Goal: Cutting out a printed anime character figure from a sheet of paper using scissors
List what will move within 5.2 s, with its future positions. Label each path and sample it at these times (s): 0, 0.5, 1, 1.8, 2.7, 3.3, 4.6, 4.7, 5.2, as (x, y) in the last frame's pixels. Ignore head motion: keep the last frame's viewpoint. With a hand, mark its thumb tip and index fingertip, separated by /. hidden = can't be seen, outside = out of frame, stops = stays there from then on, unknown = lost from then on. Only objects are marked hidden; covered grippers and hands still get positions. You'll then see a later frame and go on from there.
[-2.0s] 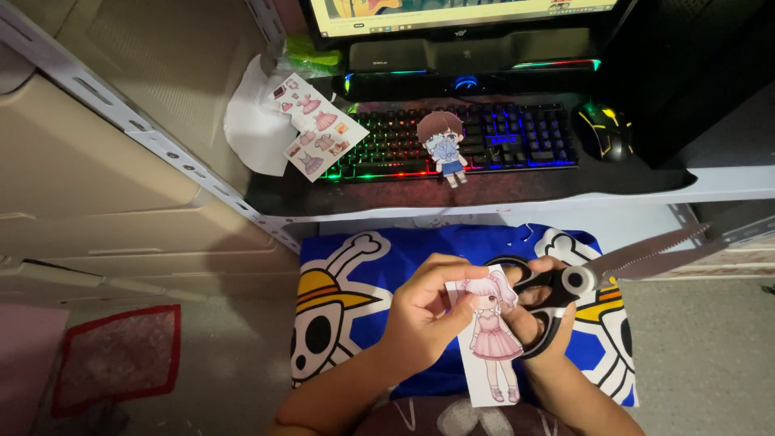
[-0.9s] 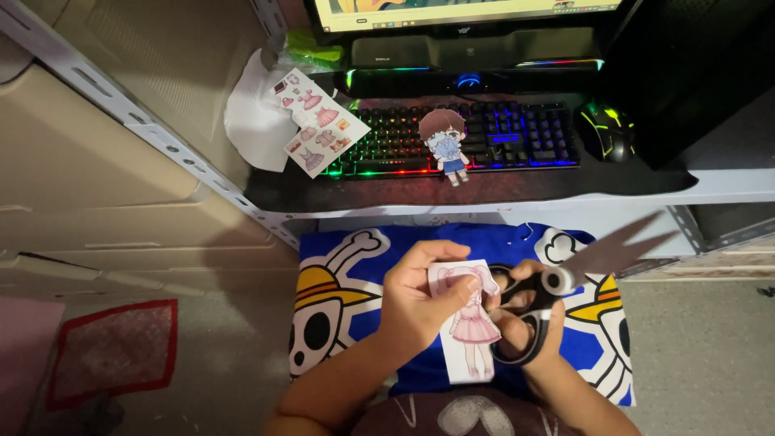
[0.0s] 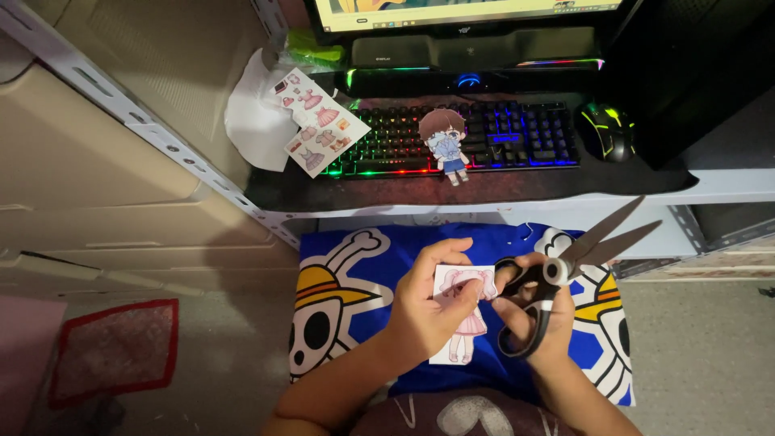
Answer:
paper printed with anime girl in pink dress: (460, 314) (462, 311) (447, 305) (453, 303) (453, 299) (459, 304) stops
black-handled scissors: (555, 271) (550, 265) (491, 311) (485, 304) (486, 301) (488, 296) stops
left hand: (475, 289)/(467, 244) (483, 300)/(471, 244) (465, 285)/(444, 229) (470, 282)/(458, 240) (467, 279)/(456, 244) (469, 282)/(460, 250) (467, 277)/(463, 271) stops
right hand: (497, 307)/(521, 259) (494, 301)/(516, 258) (481, 360)/(471, 303) (479, 355)/(468, 294) (484, 358)/(469, 289) (493, 355)/(474, 288) (504, 351)/(473, 291) stops

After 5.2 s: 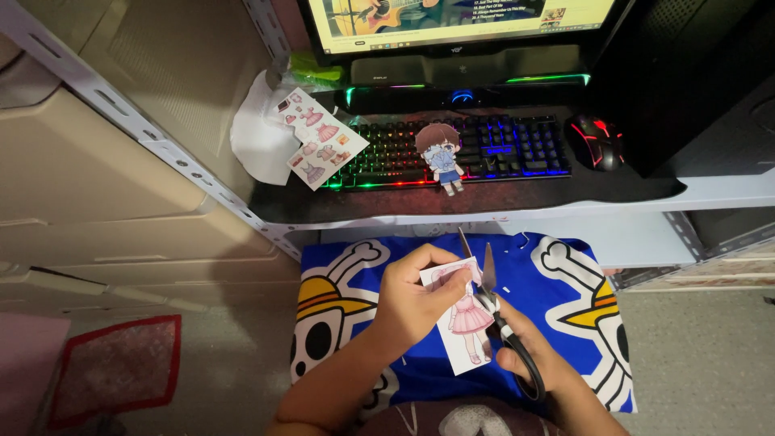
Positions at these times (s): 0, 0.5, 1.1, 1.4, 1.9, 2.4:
paper printed with anime girl in pink dress: (461, 314) (464, 316) (472, 319) stops
right hand: (500, 357)/(471, 296) (505, 355)/(470, 298) (529, 358)/(471, 309) (493, 359)/(484, 298) (491, 366)/(477, 300) (483, 356)/(479, 296)

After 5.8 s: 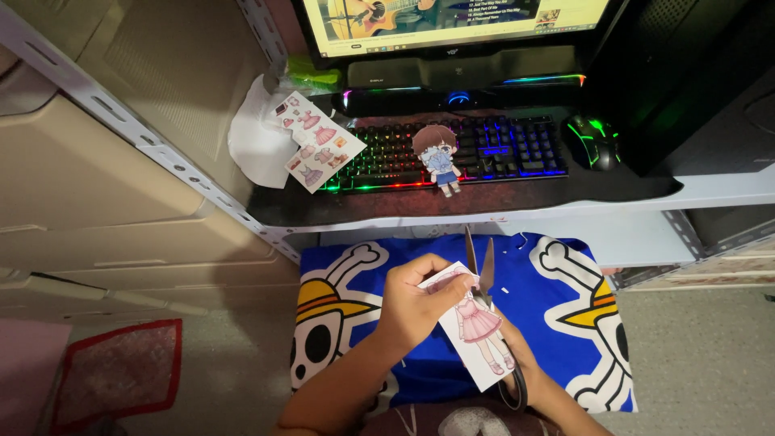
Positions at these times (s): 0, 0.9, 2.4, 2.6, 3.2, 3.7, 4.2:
paper printed with anime girl in pink dress: (470, 323) (452, 319) (447, 309) (445, 308) (445, 308) (441, 305) (439, 303)

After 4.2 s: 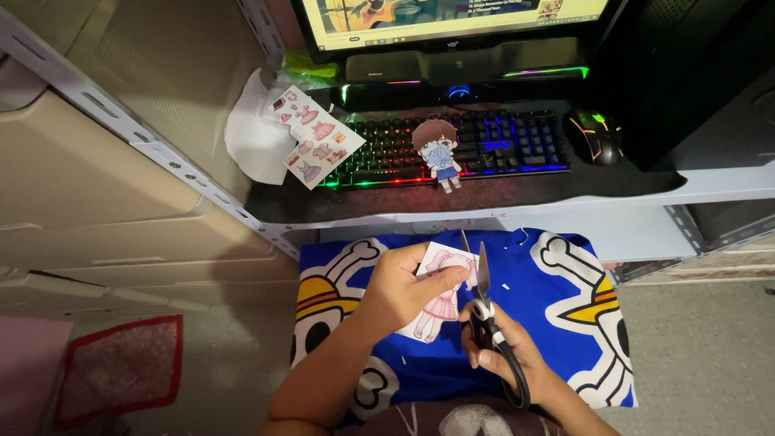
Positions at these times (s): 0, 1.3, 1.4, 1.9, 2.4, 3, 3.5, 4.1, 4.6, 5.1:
paper printed with anime girl in pink dress: (437, 297) (439, 299) (439, 299) (447, 305) (451, 306) stops
right hand: (475, 353)/(458, 313) (480, 355)/(460, 313) (480, 354)/(461, 312) (480, 352)/(463, 299) (479, 349)/(463, 298) (479, 346)/(468, 292) (475, 344)/(462, 293) (477, 343)/(465, 293) stops

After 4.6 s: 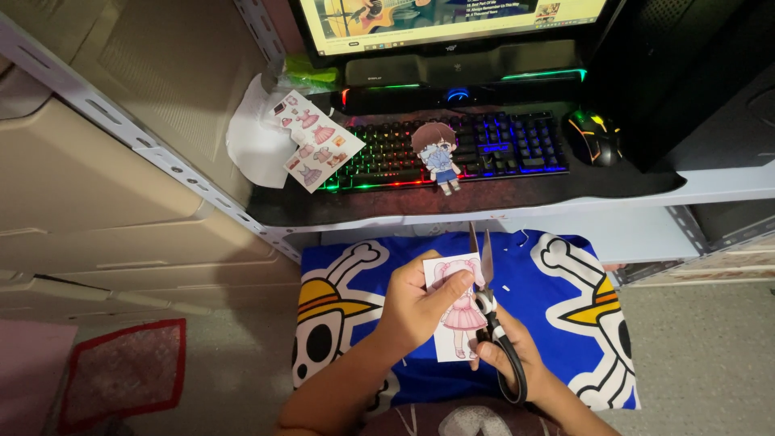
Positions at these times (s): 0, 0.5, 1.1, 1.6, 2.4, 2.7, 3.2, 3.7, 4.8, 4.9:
paper printed with anime girl in pink dress: (455, 309) (452, 310) (453, 313) (453, 315) (453, 315) (452, 315) (444, 308) (440, 306) (443, 274) (440, 271)
black-handled scissors: (484, 299) (484, 300) (487, 303) (489, 304) (488, 304) (487, 302) (486, 302) (485, 302) (497, 285) (496, 285)
left hand: (466, 281)/(460, 287) (464, 280)/(457, 287) (465, 290)/(459, 292) (466, 291)/(460, 293) (466, 291)/(459, 293) (466, 292)/(460, 293) (462, 288)/(463, 281) (459, 288)/(460, 282) (480, 299)/(480, 251) (479, 290)/(477, 255)
right hand: (477, 346)/(468, 295) (478, 346)/(471, 294) (483, 347)/(470, 294) (481, 353)/(470, 292) (479, 349)/(472, 291) (479, 348)/(472, 293) (479, 345)/(464, 307) (479, 348)/(463, 308) (480, 327)/(475, 283) (477, 328)/(477, 275)

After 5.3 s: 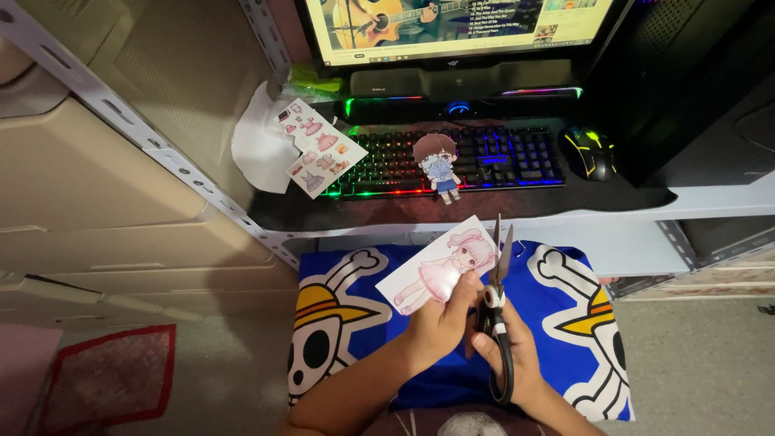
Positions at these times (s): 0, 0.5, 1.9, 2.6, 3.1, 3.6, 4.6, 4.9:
paper printed with anime girl in pink dress: (437, 269) (437, 291) (438, 290) (432, 287) (427, 276) (428, 276) (430, 266) (431, 268)
black-handled scissors: (494, 296) (490, 303) (492, 303) (490, 307) (488, 312) stops
left hand: (470, 281)/(482, 284) (476, 284)/(484, 288) (476, 284)/(483, 281) (470, 285)/(477, 286) (465, 283)/(468, 272) (469, 286)/(470, 271) (463, 280)/(462, 266) (464, 281)/(463, 264)
right hand: (475, 339)/(482, 284) (477, 350)/(470, 295) (497, 352)/(465, 302) (495, 351)/(463, 301) (492, 357)/(460, 315) (494, 358)/(461, 314) (494, 366)/(460, 317) (496, 364)/(460, 317)

